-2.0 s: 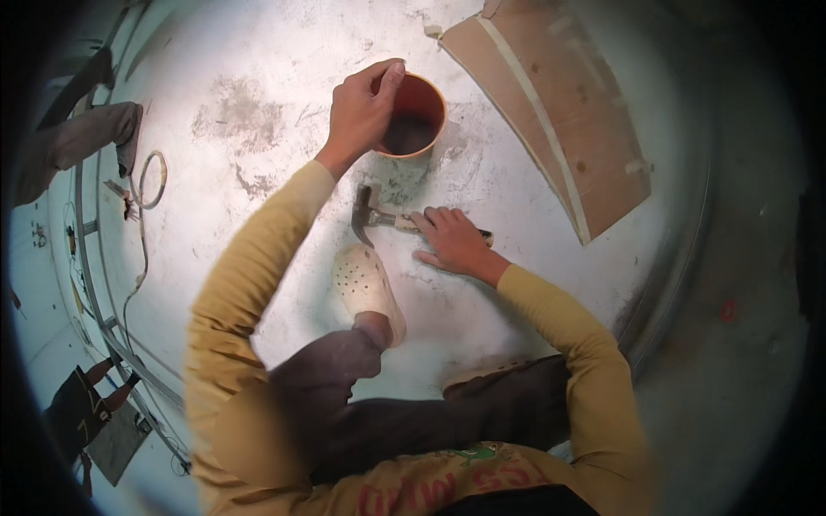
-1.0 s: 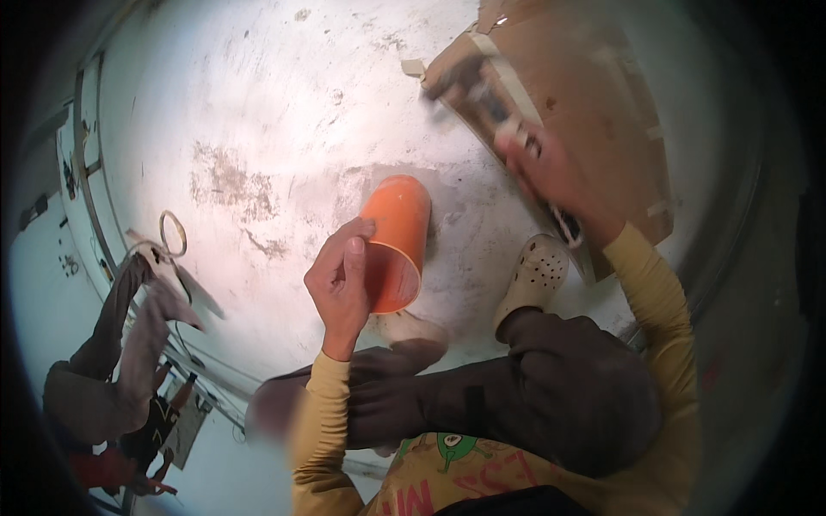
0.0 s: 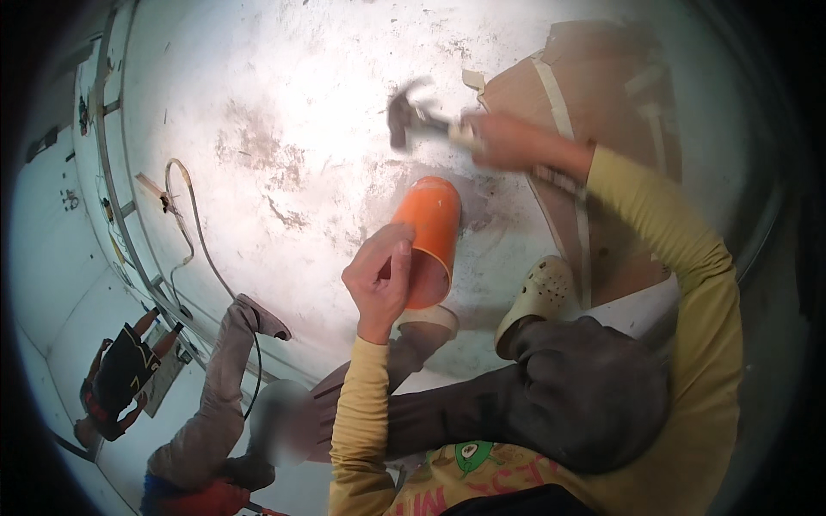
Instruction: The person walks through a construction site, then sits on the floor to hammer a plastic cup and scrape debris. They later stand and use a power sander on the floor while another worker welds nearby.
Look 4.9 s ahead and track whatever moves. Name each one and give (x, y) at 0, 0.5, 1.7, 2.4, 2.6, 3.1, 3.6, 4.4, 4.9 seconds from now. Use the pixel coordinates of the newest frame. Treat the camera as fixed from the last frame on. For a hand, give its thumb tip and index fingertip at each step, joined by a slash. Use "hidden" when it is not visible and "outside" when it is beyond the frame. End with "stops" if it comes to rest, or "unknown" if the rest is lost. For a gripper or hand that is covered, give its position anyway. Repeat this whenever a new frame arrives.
claw hammer: (452, 130) (441, 135) (580, 141) stops
left hand: (404, 238)/(408, 233) (400, 239)/(407, 233) (266, 394)/(271, 380) (209, 492)/(207, 476) (293, 499)/(298, 479) (306, 451)/(314, 442) (278, 434)/(289, 426) (375, 503)/(407, 484) (197, 471)/(192, 414)
right hand: (474, 156)/(465, 132) (472, 162)/(464, 147) (633, 515)/(650, 490) unknown

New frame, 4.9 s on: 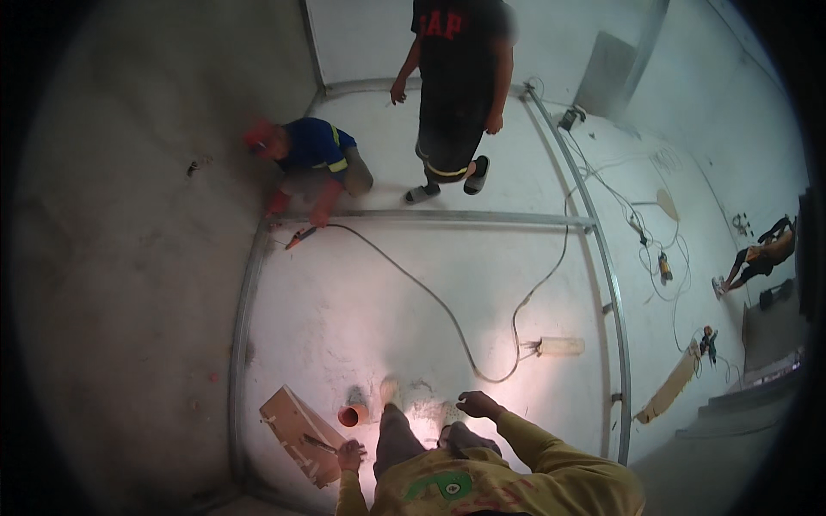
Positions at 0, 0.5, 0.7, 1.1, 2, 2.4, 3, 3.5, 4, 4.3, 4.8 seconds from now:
left hand: (353, 439)/(359, 442) (349, 486)/(351, 487) (329, 488)/(333, 488) outside (343, 515)/(346, 514) outside (261, 498)/(263, 496) outside (333, 454)/(335, 452) (357, 437)/(360, 440) (404, 312)/(401, 313)
right hand: (457, 403)/(461, 401) (505, 412)/(513, 412) (472, 410)/(476, 405) (465, 389)/(469, 386) (476, 391)/(476, 388) (487, 378)/(489, 374) (507, 420)/(512, 416) (471, 392)/(475, 390) (503, 425)/(509, 425) (492, 407)/(494, 409) (552, 420)/(552, 424)

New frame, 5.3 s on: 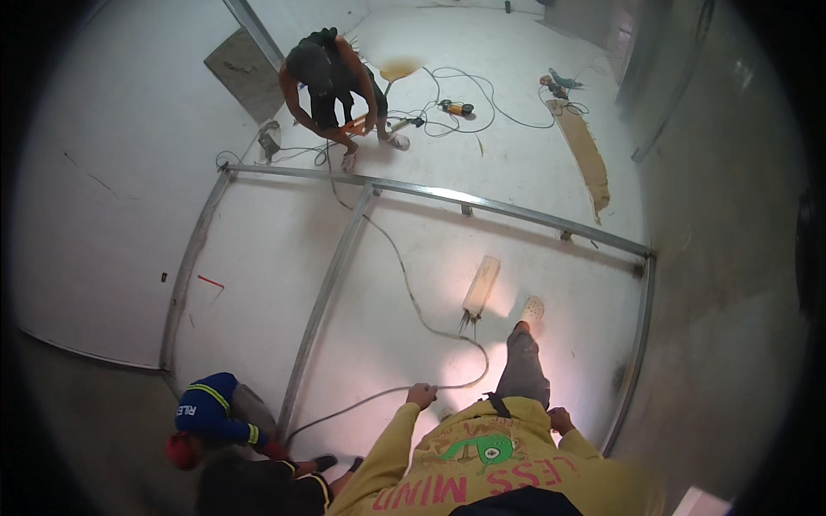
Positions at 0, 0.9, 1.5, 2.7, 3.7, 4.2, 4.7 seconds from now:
left hand: (434, 384)/(431, 393) (452, 229)/(445, 239) (420, 155)/(419, 164) (461, 102)/(464, 107) (493, 92)/(497, 97) (470, 104)/(471, 110) (467, 102)/(476, 108)
right hand: (544, 409)/(546, 418) (588, 270)/(588, 277) (560, 147)/(562, 153) (472, 46)/(474, 46) (456, 101)/(454, 107) (460, 100)/(460, 107) (471, 98)/(471, 107)

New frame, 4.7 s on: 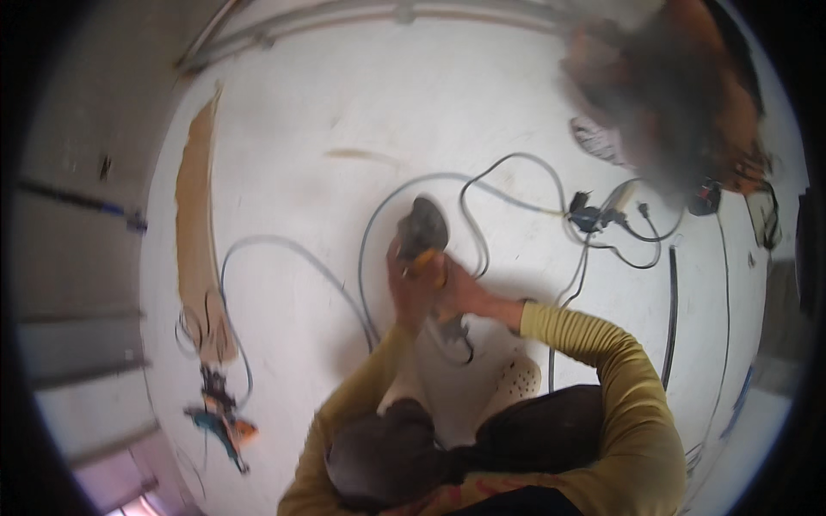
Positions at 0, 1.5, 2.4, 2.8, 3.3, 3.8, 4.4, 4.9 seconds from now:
yellow angle grinder: (430, 273) (472, 267) (501, 309) (495, 313) (495, 317) (497, 323) (498, 321) (525, 329)
gray abrasive grinding disc: (430, 223) (514, 207) (527, 246) hidden hidden hidden (540, 248) (529, 257)
left hand: (435, 260)/(400, 241) (505, 251)/(482, 202) (511, 274)/(483, 217) (573, 222)/(554, 211) (556, 240)/(554, 220) (554, 247)/(555, 225) (546, 229)/(546, 200) (540, 219)/(550, 204)
right hand: (423, 295)/(424, 259) (525, 177)/(511, 181) (532, 226)/(520, 216) (538, 226)/(516, 226) (524, 233)/(515, 242) (531, 233)/(519, 248) (560, 230)/(540, 207) (556, 237)/(546, 265)

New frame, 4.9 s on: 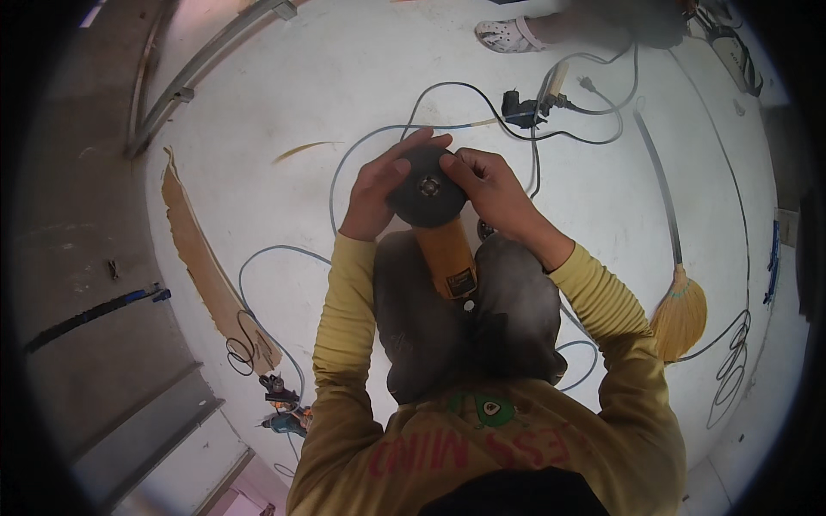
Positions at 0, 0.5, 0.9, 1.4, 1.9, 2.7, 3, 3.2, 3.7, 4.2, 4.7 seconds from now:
yellow angle grinder: (445, 249) (442, 255) (428, 262) (440, 278) (452, 281) (438, 285) (441, 280) (440, 284) (429, 285) (413, 275) (405, 278)
gray abrasive grinding disc: (429, 186) (433, 195) (424, 207) (439, 221) (425, 242) (419, 239) (424, 233) (425, 227) (423, 233) (410, 237) (399, 243)
metal grinder lock nut: (429, 186) (435, 197) (426, 209) (440, 223) (433, 229) (420, 241) (421, 237) (423, 230) (426, 238) (411, 240) (400, 247)
left hand: (405, 156)/(429, 132) (402, 175)/(435, 146) (381, 184)/(411, 155) (415, 245)/(416, 211) (417, 250)/(405, 202) (388, 226)/(378, 178) (392, 196)/(412, 181) (394, 194)/(414, 182) (421, 198)/(427, 191) (399, 202)/(405, 199) (394, 210)/(399, 202)
right hand: (445, 159)/(454, 184) (445, 171)/(455, 191) (430, 182)/(447, 203) (452, 195)/(456, 207) (393, 220)/(385, 201) (414, 186)/(430, 205) (422, 178)/(421, 195) (454, 191)/(445, 205) (445, 191)/(437, 212) (421, 188)/(421, 212) (406, 187)/(405, 206)

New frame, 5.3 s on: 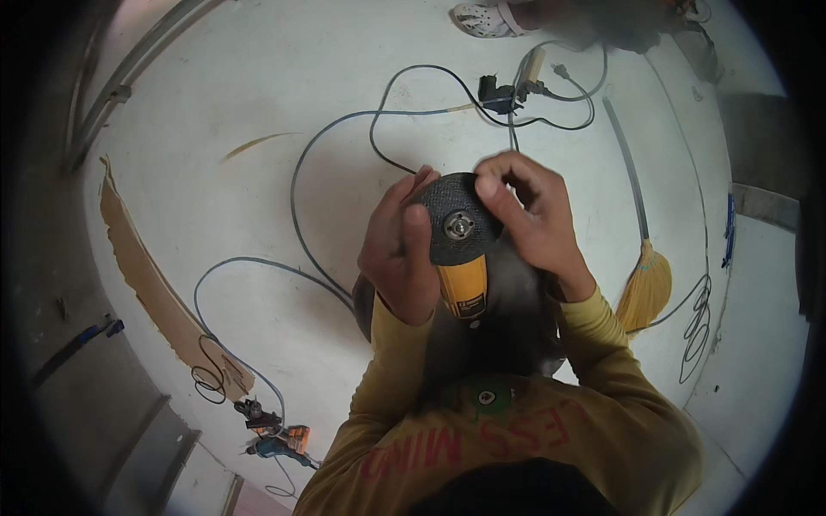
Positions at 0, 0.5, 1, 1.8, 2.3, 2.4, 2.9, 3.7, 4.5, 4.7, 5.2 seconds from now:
yellow angle grinder: (462, 273) (458, 282) (459, 281) (460, 284) (460, 286) (458, 287) (454, 291) (447, 281) (483, 277) (476, 274) (466, 271)
gray abrasive grinding disc: (458, 221) (454, 220) (453, 216) (452, 223) (445, 224) (442, 221) (419, 222) (408, 222) (522, 183) (547, 154) (534, 177)
black cutting disc with shiny label: (506, 226) (506, 226) (506, 226) (506, 226) (506, 226) (506, 226) (506, 226) (506, 226) (506, 226) (506, 226) (472, 218)
left hand: (413, 212)/(404, 181) (404, 250)/(394, 220) (426, 244)/(420, 238) (425, 250)/(426, 244) (422, 251)/(429, 258) (420, 251)/(428, 257) (409, 255)/(419, 263) (390, 246)/(401, 256) (462, 209)/(455, 184) (411, 218)/(384, 178) (448, 221)/(398, 175)
right hand: (472, 186)/(472, 192) (459, 248)/(476, 214) (482, 261)/(465, 231) (471, 257)/(466, 229) (469, 258)/(466, 221) (468, 263)/(462, 230) (480, 284)/(464, 271) (452, 275)/(444, 267) (565, 180)/(535, 184) (560, 153)/(545, 160) (487, 232)/(496, 205)

